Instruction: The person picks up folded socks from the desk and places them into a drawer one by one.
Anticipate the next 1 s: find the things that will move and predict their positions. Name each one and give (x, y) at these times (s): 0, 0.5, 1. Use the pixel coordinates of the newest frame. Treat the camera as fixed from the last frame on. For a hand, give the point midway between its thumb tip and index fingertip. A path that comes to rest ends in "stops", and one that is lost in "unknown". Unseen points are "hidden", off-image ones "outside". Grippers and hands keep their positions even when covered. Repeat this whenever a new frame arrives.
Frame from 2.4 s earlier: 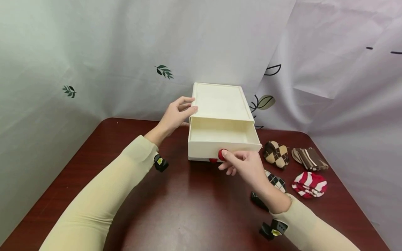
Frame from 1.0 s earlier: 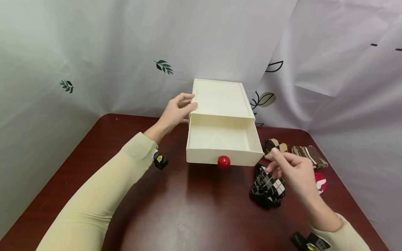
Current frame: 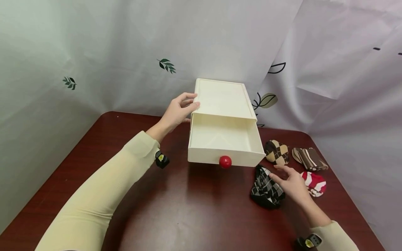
black and white argyle socks: (268, 188) (265, 187) (269, 179)
right hand: (271, 171) (265, 178) (275, 165)

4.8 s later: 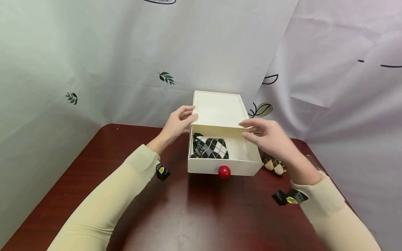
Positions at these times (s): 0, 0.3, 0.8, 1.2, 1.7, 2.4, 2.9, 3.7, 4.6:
red and white striped socks: hidden (307, 192) (307, 192) (307, 192) (308, 194) (298, 191) (303, 171) (287, 134) (239, 146)

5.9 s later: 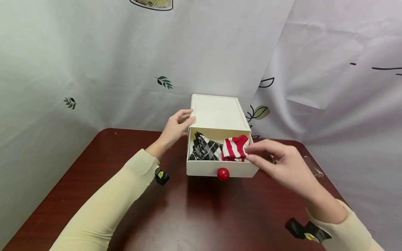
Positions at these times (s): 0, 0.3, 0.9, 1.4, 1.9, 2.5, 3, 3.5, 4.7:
white drawer with red knob: (223, 169) (223, 169) (223, 167) (220, 152) (219, 140) stops
white drawer with red knob: hidden hidden hidden (213, 157) (213, 157) (213, 157) (213, 157) (214, 154) (217, 178)
right hand: (244, 157) (231, 183) (220, 177) (218, 161) (216, 147) (216, 145) (215, 157) (211, 157) (213, 186)

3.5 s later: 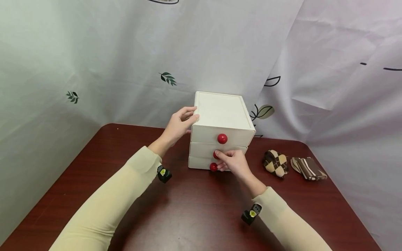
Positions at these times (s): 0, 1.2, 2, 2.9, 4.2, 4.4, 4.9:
white drawer with red knob: (217, 152) (220, 178) (220, 183) stops
right hand: (213, 156) (215, 185) (231, 196) (280, 161) (276, 159) (278, 158) (282, 153)

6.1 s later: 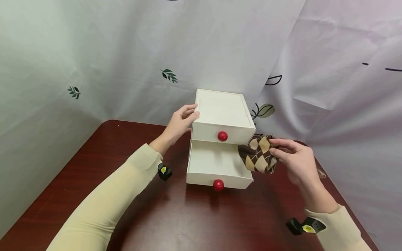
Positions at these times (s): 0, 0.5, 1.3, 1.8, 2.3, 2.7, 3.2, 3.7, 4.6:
white drawer with red knob: (219, 181) (219, 181) (219, 181) (219, 181) (219, 181) (217, 179) (218, 158) (218, 149) (218, 150)
brown and tan argyle socks: (259, 154) (246, 158) (223, 162) (225, 161) (225, 161) (225, 161) (225, 161) hidden hidden
right hand: (268, 145) (257, 148) (229, 158) (230, 158) (222, 192) (213, 191) (213, 166) (213, 156) (207, 168)

